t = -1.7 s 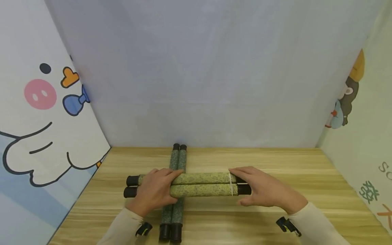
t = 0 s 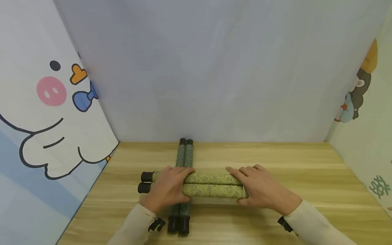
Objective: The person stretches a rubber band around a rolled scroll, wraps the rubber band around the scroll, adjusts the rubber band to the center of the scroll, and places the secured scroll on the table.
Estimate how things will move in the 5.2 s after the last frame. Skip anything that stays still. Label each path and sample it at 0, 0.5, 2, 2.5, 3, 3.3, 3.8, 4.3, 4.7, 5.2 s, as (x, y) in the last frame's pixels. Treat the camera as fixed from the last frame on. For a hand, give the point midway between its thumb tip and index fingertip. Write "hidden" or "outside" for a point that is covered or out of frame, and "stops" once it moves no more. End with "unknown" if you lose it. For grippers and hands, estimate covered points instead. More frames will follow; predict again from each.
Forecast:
yellow patterned scroll: (202, 184) (202, 185) (200, 179) (205, 181) (203, 181) (204, 180) (206, 179) (203, 180) (209, 180) (205, 182)
white rubber band: (244, 190) (243, 187) (238, 179) (237, 179) (237, 179) (238, 180) (238, 184) (234, 180) stops
right hand: (228, 181) (237, 186) (233, 177) (224, 181) (233, 178) (232, 179) (224, 176) (231, 179) (223, 180) (229, 180)

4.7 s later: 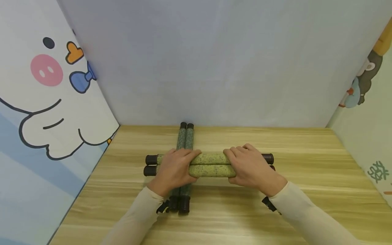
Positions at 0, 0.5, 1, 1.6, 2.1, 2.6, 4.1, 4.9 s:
yellow patterned scroll: (209, 165) (205, 166) (211, 167) (210, 167) (214, 168) (216, 164) (219, 163) (216, 161)
white rubber band: (234, 166) (233, 166) (235, 175) (234, 168) (235, 174) (238, 167) (237, 163) (232, 161)
right hand: (223, 165) (229, 165) (221, 166) (229, 168) (223, 166) (228, 161) (231, 164) (229, 159)

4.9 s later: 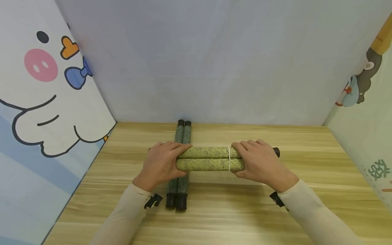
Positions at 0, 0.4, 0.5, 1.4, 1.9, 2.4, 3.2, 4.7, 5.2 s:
yellow patterned scroll: (214, 159) (218, 160) (220, 163) (217, 158) (216, 157) (219, 157) (220, 156) (226, 159) (226, 159)
white rubber band: (230, 159) (233, 162) (234, 169) (231, 160) (229, 162) (228, 165) (226, 160) (225, 159) (224, 166)
left hand: (189, 157) (193, 159) (193, 160) (192, 157) (192, 156) (194, 155) (195, 154) (198, 156) (198, 156)
right hand: (227, 157) (225, 160) (223, 162) (224, 159) (221, 159) (215, 156) (219, 157) (221, 158) (213, 159)

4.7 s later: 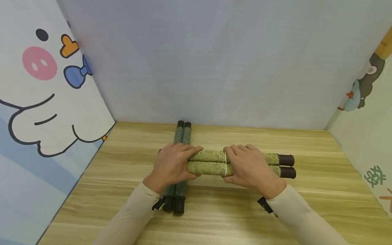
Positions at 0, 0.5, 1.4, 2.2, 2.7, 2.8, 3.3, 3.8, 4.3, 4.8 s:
yellow patterned scroll: (226, 163) (226, 164) (223, 162) (221, 164) (223, 166) (223, 165) (220, 168) (219, 163) (209, 165) (201, 164)
white rubber band: (225, 164) (223, 171) (221, 164) (215, 164) (218, 166) (218, 165) hidden hidden hidden hidden
left hand: (197, 160) (197, 160) (196, 160) (195, 162) (200, 163) (203, 163) (215, 170) (215, 167) (208, 163) (204, 158)
right hand: (220, 163) (213, 163) (216, 163) (223, 161) (231, 163) (230, 163) (226, 165) (227, 158) (234, 157) (237, 158)

